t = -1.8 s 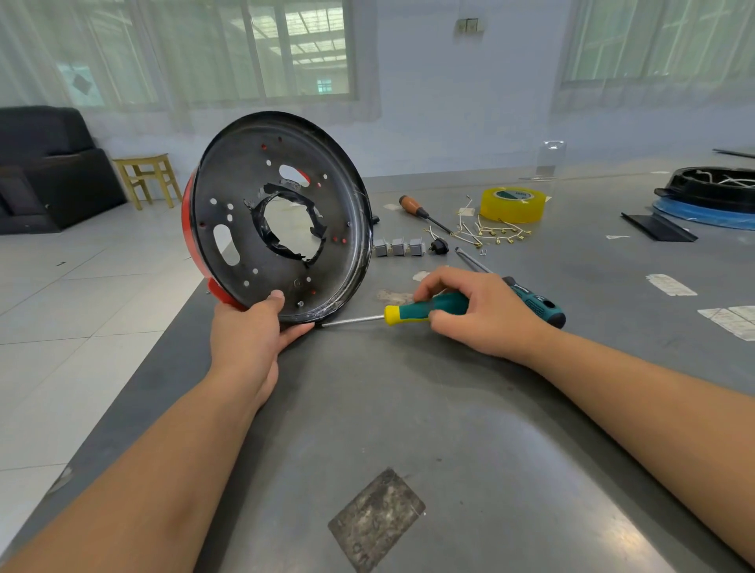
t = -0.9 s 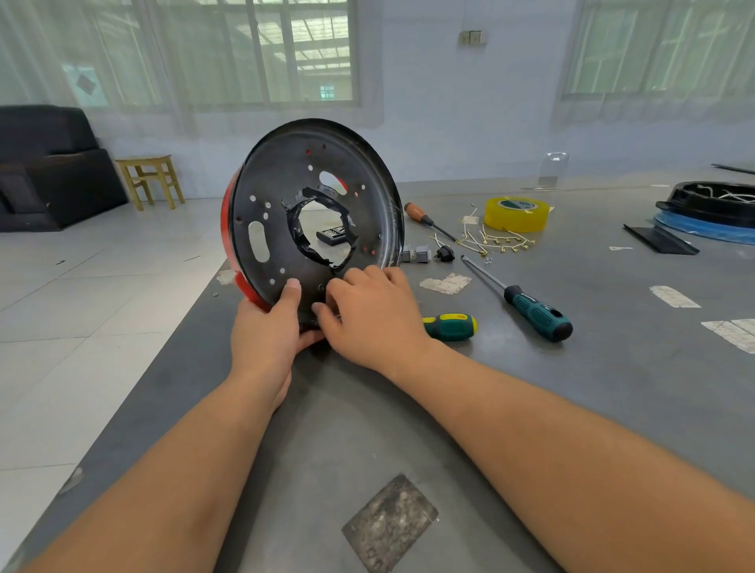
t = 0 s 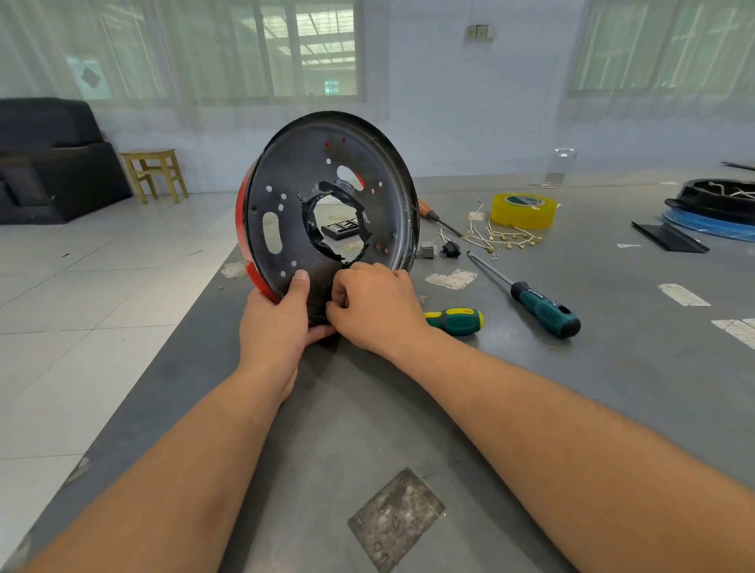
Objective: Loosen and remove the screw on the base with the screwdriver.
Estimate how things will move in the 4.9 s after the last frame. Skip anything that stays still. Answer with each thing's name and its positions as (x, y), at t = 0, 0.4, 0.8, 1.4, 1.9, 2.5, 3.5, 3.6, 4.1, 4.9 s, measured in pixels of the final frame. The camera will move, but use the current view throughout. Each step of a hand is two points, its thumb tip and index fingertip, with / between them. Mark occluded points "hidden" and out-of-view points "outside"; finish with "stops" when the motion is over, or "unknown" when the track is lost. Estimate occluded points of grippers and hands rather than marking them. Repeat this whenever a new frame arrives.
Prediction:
red plastic ring: (243, 225) (245, 225) (247, 224) (247, 224) (248, 226) (249, 228) (253, 266) (255, 274) (252, 277) (250, 207)
left hand: (298, 272)/(298, 270) (300, 271)/(298, 270) (300, 271)/(300, 270) (300, 271)/(299, 271) (298, 270)/(295, 272) (297, 267)/(295, 282) (299, 267)/(297, 278) (297, 267)/(296, 280) (295, 270)/(299, 287) (278, 254)/(298, 275)
right hand: (329, 302)/(336, 304) (329, 296)/(340, 308) (331, 306)/(339, 304) (332, 306)/(338, 305) (347, 298)/(348, 291) (356, 281)/(352, 280) (529, 265)/(529, 265) (516, 262)/(515, 262) (500, 257)/(503, 255) (427, 210)/(425, 233)

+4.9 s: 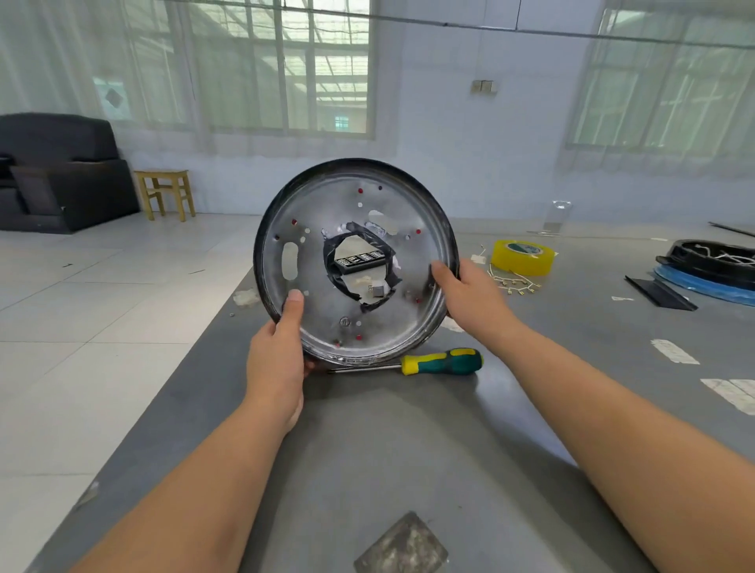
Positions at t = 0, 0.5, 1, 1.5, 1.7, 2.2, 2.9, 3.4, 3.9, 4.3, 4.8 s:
round black metal base: (356, 262) (333, 237) (328, 237) (313, 250) (308, 248) (303, 255) (315, 262) (318, 261) (320, 260) (327, 255) (330, 250)
red plastic ring: (273, 245) (277, 202) (292, 188) (289, 199) (280, 196) (276, 198) (236, 210) (238, 209) (243, 201) (244, 211) (243, 223)
small silver screw: hidden hidden (373, 312) (343, 323) (340, 322) (340, 328) (339, 338) (338, 336) (338, 336) (341, 333) (344, 331)
left hand: (295, 290)/(312, 310) (330, 297)/(317, 305) (308, 287)/(310, 302) (307, 313)/(301, 305) (303, 313)/(300, 307) (308, 324)/(301, 315) (313, 337)/(292, 318) (314, 336)/(291, 317) (315, 335)/(290, 314) (315, 332)/(288, 308) (319, 329)/(289, 306)
right hand: (437, 258)/(433, 279) (406, 291)/(402, 282) (393, 298)/(390, 287) (391, 296)/(397, 286) (402, 345)/(406, 322) (416, 368)/(414, 356) (411, 370)/(412, 364) (411, 370)/(409, 362) (410, 371)/(409, 365) (401, 361)/(423, 394) (403, 361)/(430, 391)

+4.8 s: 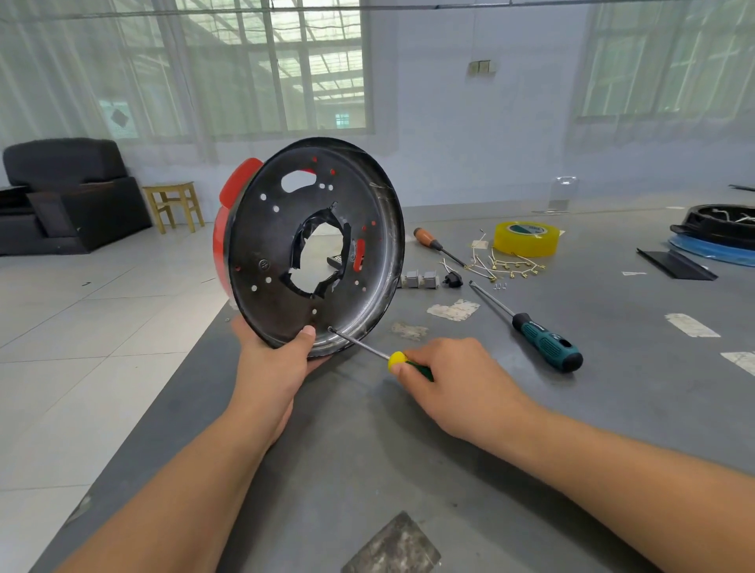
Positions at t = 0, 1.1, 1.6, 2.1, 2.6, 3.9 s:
round black metal base: (315, 247) (297, 262) (290, 263) (292, 263) stops
red plastic ring: (223, 227) (212, 255) stops
yellow and green screwdriver: (400, 363) (403, 332) (395, 329) (394, 333) (396, 326) (402, 323)
small silver screw: (330, 328) (318, 337) (313, 337) (315, 338) stops
left hand: (309, 328)/(278, 307) (290, 325)/(259, 317) stops
right hand: (392, 356)/(424, 385) (409, 322)/(418, 302) (406, 330)/(417, 310) (417, 320)/(420, 299) (412, 333)/(424, 304) (426, 308)/(428, 294)

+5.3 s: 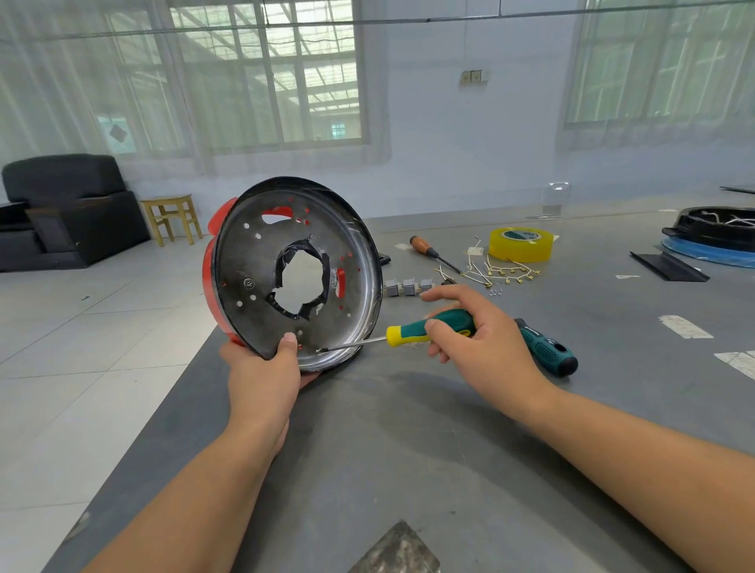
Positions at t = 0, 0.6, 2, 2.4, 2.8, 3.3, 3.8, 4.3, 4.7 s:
round black metal base: (298, 274) (295, 274) (316, 268) (322, 267) (325, 270) (317, 273) stops
red plastic ring: (210, 269) (207, 271) (228, 266) (234, 266) (237, 266) (229, 269) (225, 267) (226, 264) (240, 209)
yellow and green screwdriver: (409, 333) (445, 291) (434, 356) stops
small silver screw: (320, 350) hidden hidden hidden hidden hidden (362, 341) (424, 320) (462, 306)
left hand: (286, 333)/(256, 327) (285, 333)/(258, 328) (296, 329)/(269, 333) (299, 331)/(272, 331) (301, 331)/(274, 332) (296, 331)/(271, 331) (293, 331)/(268, 334) (296, 328)/(270, 327) (296, 327)/(273, 318)
right hand: (429, 319)/(422, 296) (467, 289)/(467, 278) (322, 340)/(341, 350) (329, 347)/(340, 356) (330, 352)/(341, 355) (340, 332)/(345, 341) (375, 344)/(358, 338) (519, 268)/(514, 266) (518, 295)/(521, 296)

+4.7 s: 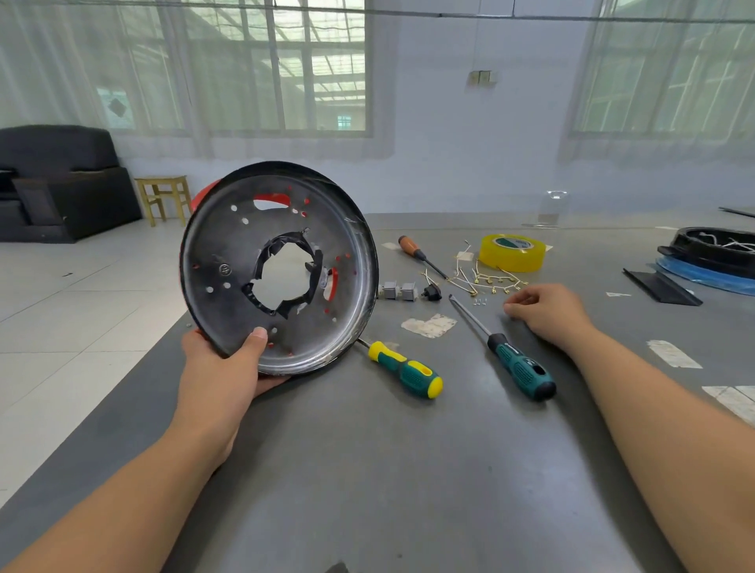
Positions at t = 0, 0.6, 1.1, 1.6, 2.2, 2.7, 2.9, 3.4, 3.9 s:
round black metal base: (281, 269) (278, 269) (279, 269) (273, 264) (324, 351) (311, 400) (315, 411) (320, 401) (351, 411)
red plastic ring: (203, 195) (202, 197) (175, 253) (162, 257) (295, 312) (295, 353) (297, 369) (282, 358) (310, 352)
yellow and green screwdriver: (395, 363) (395, 363) (395, 363) (442, 346) (432, 351) (424, 355) (421, 357) (447, 353) (468, 363)
small silver screw: (442, 316) (490, 302) hidden hidden hidden hidden hidden hidden hidden
left hand: (259, 328)/(235, 315) (258, 328)/(236, 314) (253, 328)/(225, 321) (250, 330)/(220, 325) (223, 391)/(207, 328) (228, 399)/(230, 346) (227, 429)/(218, 352) (207, 408)/(205, 366) (250, 418)/(230, 370)
right hand: (502, 308)/(505, 308) (491, 303)/(490, 298) (398, 333)/(405, 331) (466, 358)/(456, 348) (453, 325)/(426, 314) (414, 324)/(400, 331) (436, 340)/(428, 377) (459, 361)/(470, 357) (474, 427)/(399, 367)

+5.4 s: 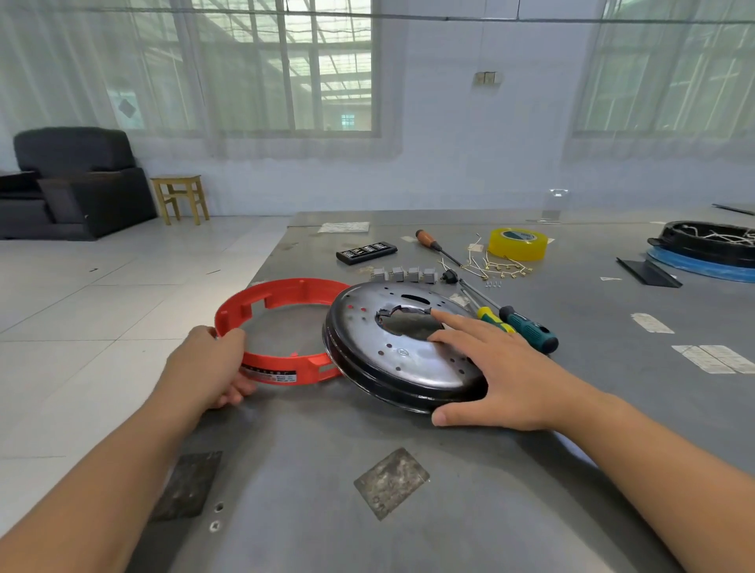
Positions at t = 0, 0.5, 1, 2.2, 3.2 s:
round black metal base: (407, 343) (407, 330) (415, 340) (459, 349) (459, 349)
red plastic ring: (283, 330) (278, 326) (262, 324) (312, 330) (312, 330)
yellow and green screwdriver: (488, 317) (488, 317) (488, 317) (529, 329) hidden
teal and black screwdriver: (521, 324) (521, 324) (521, 324) (545, 325) (568, 306)
left hand: (232, 339)/(232, 353) (326, 349)/(314, 359) (304, 345)/(293, 360) (392, 391)/(402, 350) (413, 380)/(416, 349)
right hand: (433, 413)/(423, 333) (425, 394)/(426, 319) (446, 402)/(436, 330) (541, 354)/(538, 332) (480, 321)/(487, 312)

